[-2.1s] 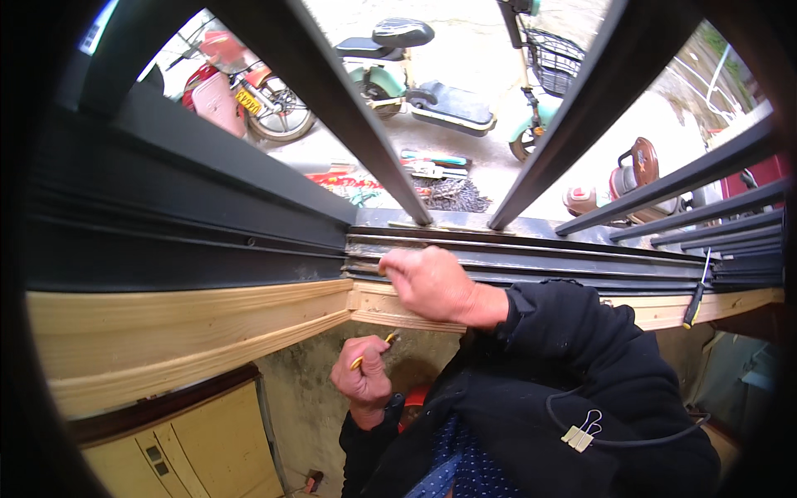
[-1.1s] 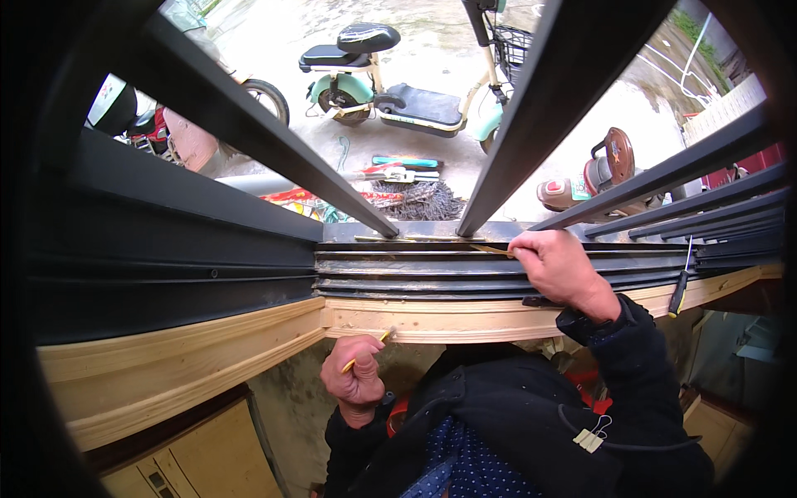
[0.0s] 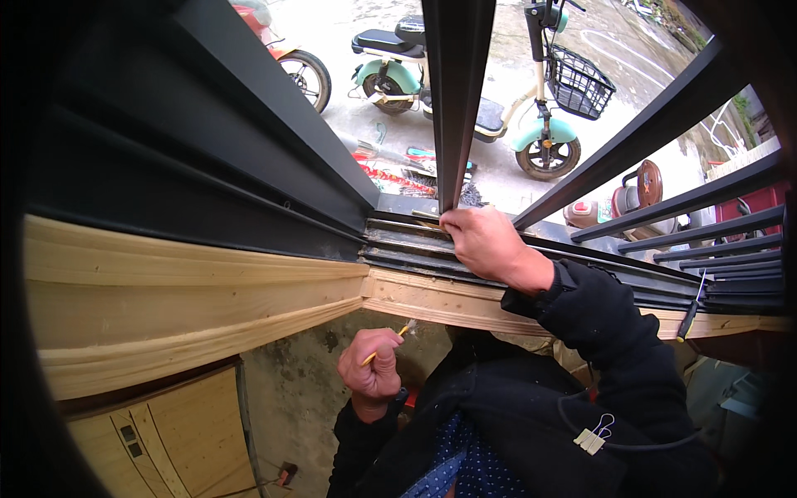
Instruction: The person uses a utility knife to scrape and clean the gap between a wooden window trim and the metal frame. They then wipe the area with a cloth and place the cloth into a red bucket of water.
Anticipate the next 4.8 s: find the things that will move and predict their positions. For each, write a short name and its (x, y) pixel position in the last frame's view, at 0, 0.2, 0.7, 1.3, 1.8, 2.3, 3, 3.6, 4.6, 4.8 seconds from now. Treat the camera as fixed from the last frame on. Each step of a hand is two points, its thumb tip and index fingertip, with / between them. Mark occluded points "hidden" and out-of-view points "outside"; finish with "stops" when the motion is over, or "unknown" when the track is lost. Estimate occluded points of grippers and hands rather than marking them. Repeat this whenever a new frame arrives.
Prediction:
yellow-handled paintbrush: (390, 342) (386, 347) (385, 354) (388, 359) (395, 358) (399, 358) (400, 358) (398, 356) stops
thin brass-colored scraper blade: (432, 227) (413, 224) (392, 220) (392, 226) (387, 230) (397, 236) (395, 238) (402, 235) (401, 230) (390, 234)
left hand: (388, 340)/(391, 342) (385, 344)/(388, 346) (383, 355)/(388, 352) (386, 358)/(391, 355) (392, 358)/(396, 355) (397, 357)/(401, 354) (397, 354)/(402, 353) (400, 348)/(400, 351) stops
right hand: (454, 228)/(451, 232) (431, 231)/(431, 230) (404, 219)/(403, 224) (409, 224)/(405, 226) (408, 237)/(405, 238) (423, 240)/(414, 239) (423, 237)/(411, 237) (429, 242)/(419, 239) (422, 237)/(419, 239) (412, 239)/(410, 239)

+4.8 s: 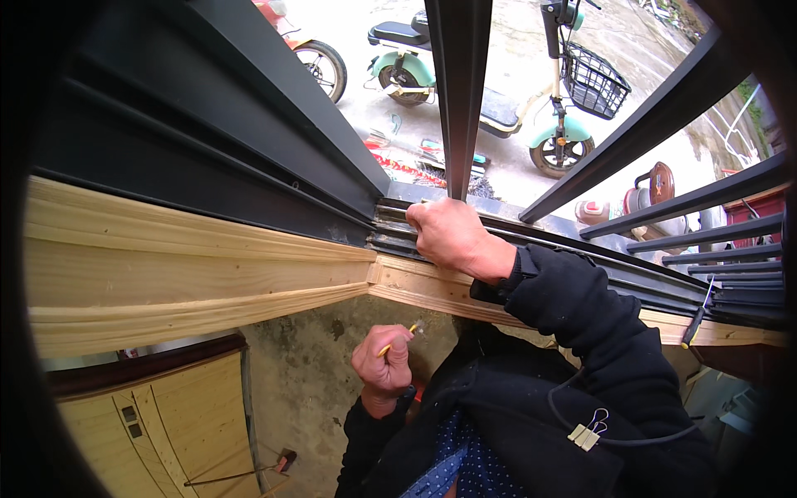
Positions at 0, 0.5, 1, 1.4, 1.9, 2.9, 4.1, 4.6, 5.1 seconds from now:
thin brass-colored scraper blade: (400, 223) (403, 228) (399, 227) (413, 230) (397, 229) (404, 236) (403, 248) (387, 248) (389, 250)
left hand: (399, 333)/(403, 335) (400, 333)/(405, 334) (401, 330)/(406, 331) (406, 325)/(406, 328) (405, 322)/(410, 326) (415, 331)/(414, 334) stops
right hand: (421, 228)/(419, 229) (429, 232)/(422, 229) (427, 233)/(418, 231) (433, 237)/(428, 232) (415, 224)/(408, 225) (424, 236)/(420, 236) (423, 249)/(420, 249) (403, 250)/(403, 252) (407, 252)/(400, 252)

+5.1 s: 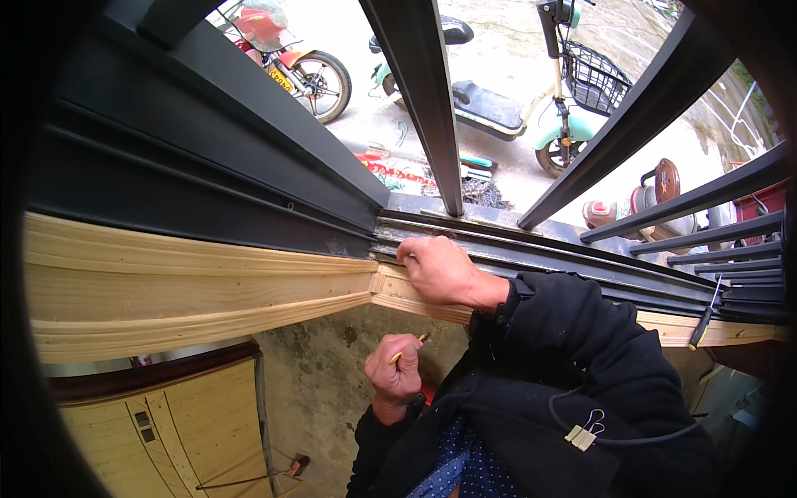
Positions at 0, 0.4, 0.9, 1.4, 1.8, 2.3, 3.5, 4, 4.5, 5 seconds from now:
yellow-handled paintbrush: (411, 346) (412, 346) (415, 346) (404, 336) (443, 341) (543, 357) (613, 380) (601, 397) (604, 401) (609, 417)
thin brass-colored scraper blade: (391, 259) (388, 259) (398, 264) (425, 336) (459, 348) (557, 368) (604, 394) (606, 402) (597, 398) (598, 418)
left hand: (413, 340)/(412, 344) (413, 339)/(413, 342) (418, 340)/(418, 342) (396, 321)/(401, 331) (445, 323)/(437, 340) (553, 349)/(541, 356) (623, 366)/(615, 373) (613, 386)/(604, 391) (614, 390)/(606, 396) (600, 424)/(598, 423)
right hand: (408, 261)/(402, 261) (405, 259)/(399, 257) (419, 264)/(410, 260) (450, 352)/(449, 343) (477, 361)/(477, 357) (571, 377)/(562, 370) (595, 407)/(590, 404) (591, 418)/(586, 413) (584, 420)/(579, 416) (588, 435)/(584, 430)

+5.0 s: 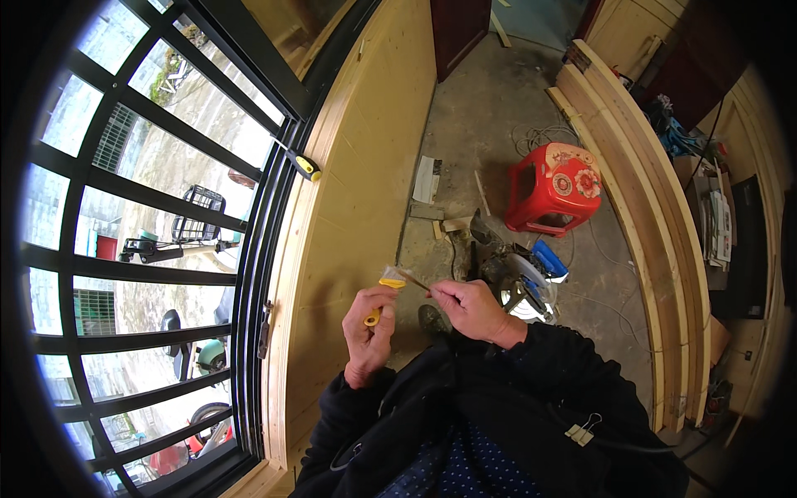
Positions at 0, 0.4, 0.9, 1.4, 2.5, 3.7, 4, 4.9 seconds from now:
yellow-handled paintbrush: (385, 293) (400, 300) (403, 305) (391, 302) (393, 303) (393, 304) (396, 307) (380, 315)
thin brass-colored scraper blade: (416, 281) (422, 286) (438, 287) (438, 272) (434, 271) (435, 270) (418, 281) (373, 270)
left hand: (388, 307)/(391, 306) (401, 323)/(404, 317) (404, 328)/(406, 320) (363, 319)/(387, 304) (353, 310)/(375, 306) (368, 314)/(382, 306) (378, 313)/(389, 307) (358, 318)/(372, 317)
right hand: (438, 292)/(434, 295) (445, 294)/(440, 297) (452, 291)/(454, 295) (455, 284)/(455, 287) (451, 288)/(450, 291) (454, 282)/(453, 286) (446, 290)/(444, 294) (445, 286)/(443, 290)

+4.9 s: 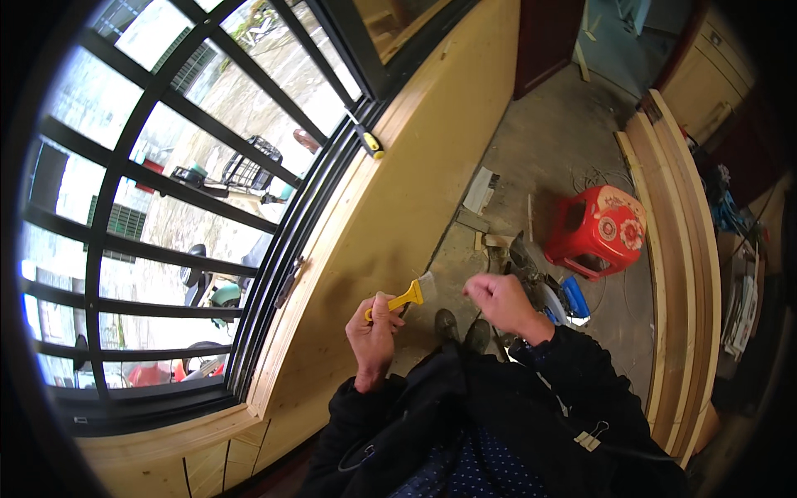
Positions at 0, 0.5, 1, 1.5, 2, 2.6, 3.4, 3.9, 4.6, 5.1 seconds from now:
yellow-handled paintbrush: (403, 299) (357, 310) (314, 323) (301, 309) (341, 287) (368, 255) (330, 241) (334, 235) (345, 208) (356, 193)
thin brass-colored scraper blade: (408, 255) (386, 242) (291, 284) (305, 275) (402, 254) hidden hidden hidden hidden hidden
dark utility knife: (289, 283) (289, 283) (289, 283) (299, 277) (404, 256) (431, 245) (350, 140) (367, 144) (411, 66) (428, 67)
black and yellow screwdriver: (367, 138) (367, 138) (367, 138) (367, 138) (367, 138) (367, 138) (367, 138) (356, 138) (400, 81) (400, 79)
left hand: (381, 296)/(395, 299) (332, 293)/(350, 306) (287, 315)/(306, 324) (272, 309)/(293, 311) (323, 277)/(332, 287) (335, 251)/(359, 261) (303, 239)/(321, 246) (310, 233)/(324, 240) (325, 207)/(336, 215) (335, 191)/(347, 201)
right hand: (471, 291)/(468, 294) (403, 255)/(395, 253) (313, 283)/(307, 272) (330, 267)/(330, 262) (421, 263)/(430, 265) (447, 254)/(449, 255) (367, 155)/(382, 140) (378, 159)/(389, 155) (402, 78)/(422, 93) (426, 84)/(434, 88)

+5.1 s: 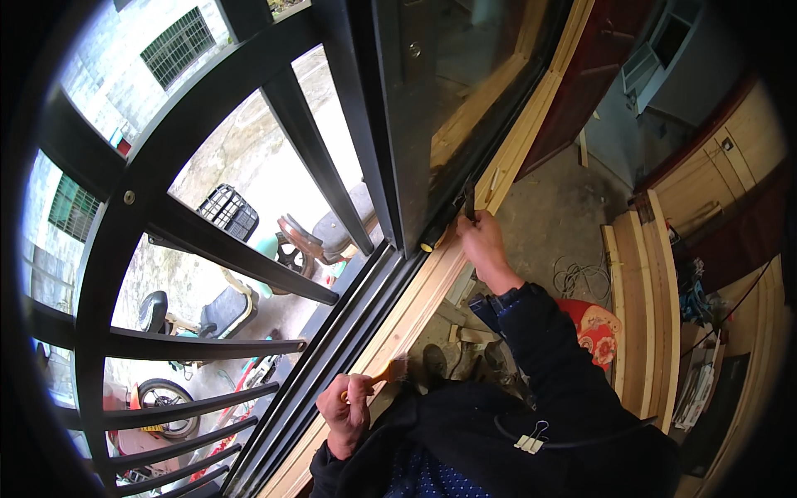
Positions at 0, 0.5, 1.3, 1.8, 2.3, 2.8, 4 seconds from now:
yellow-handled paintbrush: (377, 378) (382, 376) (396, 359) (381, 349) (448, 224) (416, 352) (498, 448)
left hand: (354, 376)/(365, 383) (358, 372)/(371, 380) (371, 360)/(377, 366) (368, 345)/(377, 348) (380, 351)/(373, 334) (392, 370)/(380, 345) (454, 490)/(445, 485)
right hand: (458, 217)/(463, 220) (450, 231)/(460, 209) (448, 244)/(461, 215) (396, 356)/(387, 336) (431, 244)/(429, 248) (406, 360)/(403, 364) (499, 441)/(489, 447)

